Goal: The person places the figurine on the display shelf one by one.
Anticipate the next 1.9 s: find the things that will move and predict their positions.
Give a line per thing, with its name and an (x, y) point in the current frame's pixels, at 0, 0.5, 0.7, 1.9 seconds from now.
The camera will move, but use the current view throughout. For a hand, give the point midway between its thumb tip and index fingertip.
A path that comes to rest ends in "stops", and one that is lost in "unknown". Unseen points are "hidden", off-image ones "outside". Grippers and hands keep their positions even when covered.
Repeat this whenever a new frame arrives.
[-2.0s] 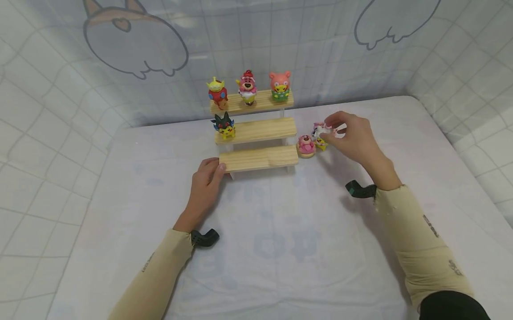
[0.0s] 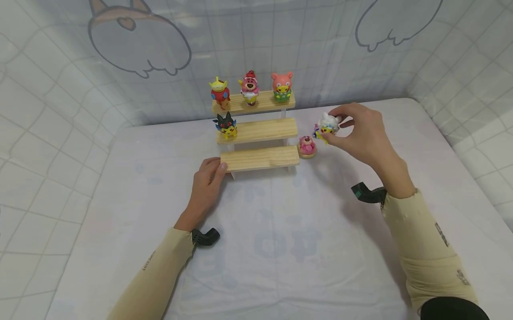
Pikachu figurine with white hood: (328, 126) (310, 125) (296, 122) (254, 122)
right hand: (322, 125) (304, 124) (289, 122) (245, 120)

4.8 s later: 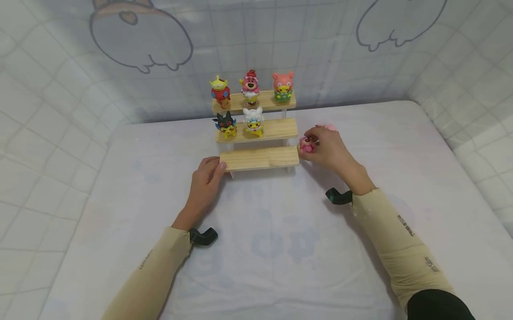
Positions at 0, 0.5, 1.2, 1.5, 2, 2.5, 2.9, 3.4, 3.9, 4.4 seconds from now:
pink bear figurine on round tart base: (306, 146) (310, 142) (317, 129) (314, 127) (296, 126) (285, 127) (285, 125) stops
right hand: (297, 146) (300, 142) (306, 127) (304, 124) (284, 124) (273, 124) (277, 125) (279, 123) (283, 121) (316, 101)

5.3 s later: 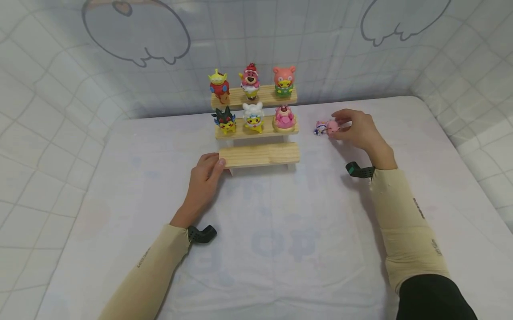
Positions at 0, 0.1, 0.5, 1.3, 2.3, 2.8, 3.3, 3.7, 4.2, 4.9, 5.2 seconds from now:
small pink pig figurine: (333, 128) (333, 127) (340, 119) (330, 129) (287, 148) (260, 151) (255, 153) stops
right hand: (325, 125) (325, 126) (332, 119) (321, 130) (280, 150) (252, 152) (246, 155) (248, 154) (273, 130) (320, 103) (320, 109)

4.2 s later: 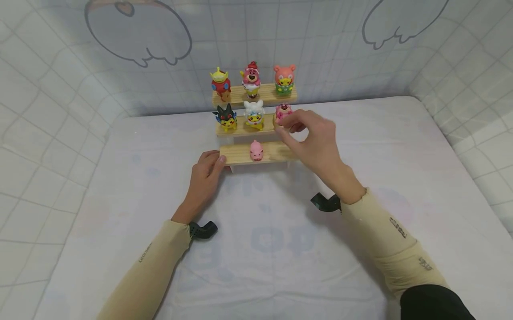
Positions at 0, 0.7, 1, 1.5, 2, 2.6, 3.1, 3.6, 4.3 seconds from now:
small purple figurine with pink hat: (321, 126) (321, 126) (321, 126) (321, 126) (321, 125) (322, 123) (322, 134) (316, 132) (294, 146)
right hand: (274, 127) (321, 101) (320, 108) (312, 121) (314, 124) (315, 121) (314, 132) (307, 131) (286, 145)

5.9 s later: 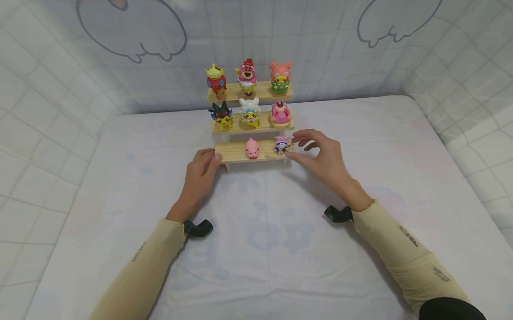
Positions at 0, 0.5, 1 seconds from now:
right hand: (285, 145) (312, 132) (328, 128)

